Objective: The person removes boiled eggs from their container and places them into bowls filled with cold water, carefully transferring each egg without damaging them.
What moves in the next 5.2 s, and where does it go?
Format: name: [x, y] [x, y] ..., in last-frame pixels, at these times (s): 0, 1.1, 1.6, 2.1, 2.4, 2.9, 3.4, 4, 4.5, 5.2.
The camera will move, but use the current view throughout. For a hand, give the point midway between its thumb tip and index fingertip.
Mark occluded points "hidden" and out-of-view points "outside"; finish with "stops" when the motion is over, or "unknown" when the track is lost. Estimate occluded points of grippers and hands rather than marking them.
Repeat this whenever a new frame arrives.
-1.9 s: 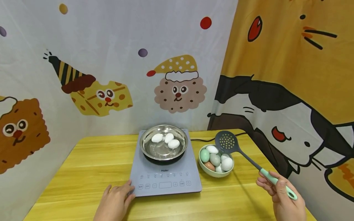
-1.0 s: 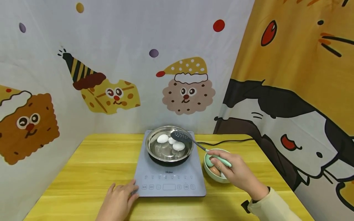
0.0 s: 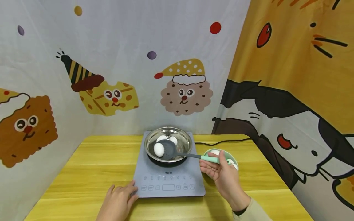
gray slotted spoon with mint handle: [191, 155] [212, 155] [229, 166] [238, 174] [239, 175] [240, 175] [238, 172] [206, 141] [194, 145] [185, 160]
white egg: [159, 149] [180, 145] [209, 152] [217, 156] [219, 156] [226, 156] stops
white egg: [173, 141] [173, 141] [173, 141] [173, 141] [173, 141] [173, 141] [173, 141] [173, 141] [172, 143] [162, 156]
right hand: [216, 151] [242, 155] [264, 171] [278, 185] [279, 190] [280, 193] [277, 185] [222, 151] [203, 154] [197, 171]

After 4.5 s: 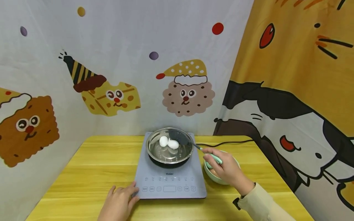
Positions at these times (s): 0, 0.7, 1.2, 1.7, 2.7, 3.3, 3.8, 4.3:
gray slotted spoon with mint handle: [196, 146] [186, 162] [192, 155] [202, 157] [229, 171] [242, 185] [241, 185] [238, 164]
white egg: [173, 144] [163, 157] [161, 153] [173, 149] [209, 156] [220, 171] stops
right hand: [205, 155] [198, 172] [214, 155] [229, 157] [257, 178] [279, 192] [277, 194] [261, 176]

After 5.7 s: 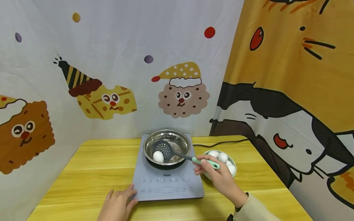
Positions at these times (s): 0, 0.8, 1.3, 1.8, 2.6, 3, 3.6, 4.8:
gray slotted spoon with mint handle: [185, 157] [199, 158] [207, 156] [219, 157] [244, 174] [239, 175] [237, 172] hidden
white egg: [158, 157] [178, 152] [183, 151] [186, 148] [222, 158] [225, 160] stops
right hand: [200, 161] [224, 156] [230, 154] [242, 154] [275, 177] [271, 182] [268, 180] unknown

